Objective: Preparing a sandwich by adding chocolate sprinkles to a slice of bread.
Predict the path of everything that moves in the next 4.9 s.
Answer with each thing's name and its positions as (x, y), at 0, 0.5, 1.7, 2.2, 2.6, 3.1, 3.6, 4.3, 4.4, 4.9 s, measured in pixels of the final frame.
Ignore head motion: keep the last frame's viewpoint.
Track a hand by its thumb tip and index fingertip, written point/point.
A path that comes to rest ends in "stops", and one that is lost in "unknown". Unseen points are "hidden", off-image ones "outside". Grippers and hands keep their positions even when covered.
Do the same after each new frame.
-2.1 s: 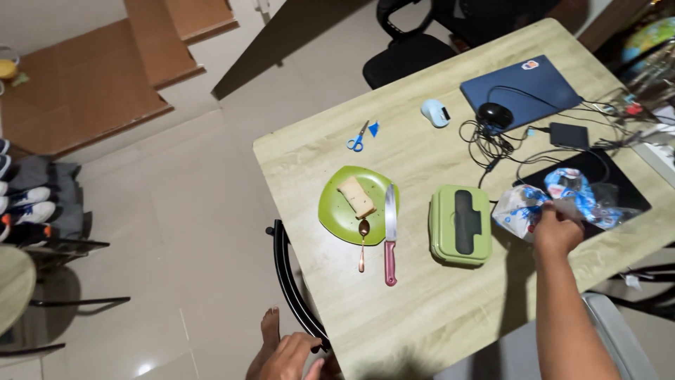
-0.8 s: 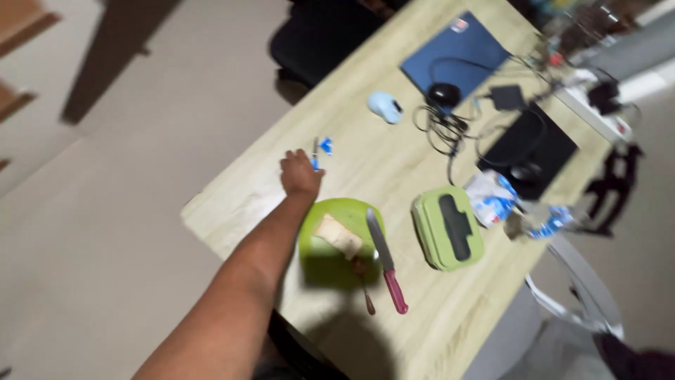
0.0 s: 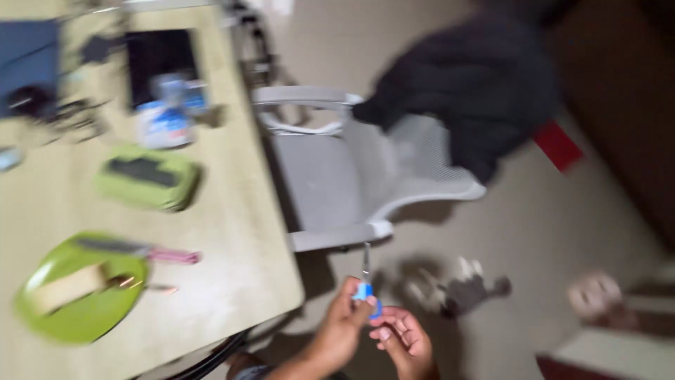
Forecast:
small blue-handled scissors: (366, 287) (524, 311) (498, 33) (386, 1) outside outside outside outside hidden hidden
left hand: (375, 298)/(368, 296) (515, 329)/(511, 315) (489, 91)/(487, 93) unknown
right hand: (384, 331)/(383, 312) (536, 329)/(523, 327) (516, 28)/(508, 28) unknown

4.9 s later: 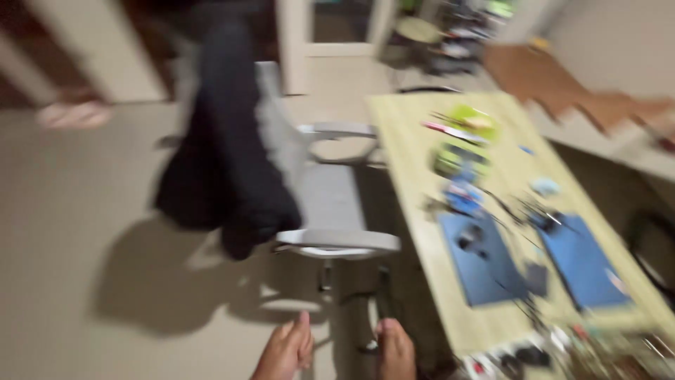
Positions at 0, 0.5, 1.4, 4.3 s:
small blue wrapper scrap: (526, 150) hidden hidden (519, 95)
left hand: (304, 311)/(306, 342) outside/(104, 236) outside/(21, 112) (440, 82)/(435, 91)
right hand: (390, 319)/(379, 330) (66, 284)/(78, 228) (128, 104)/(132, 104) (517, 104)/(516, 107)

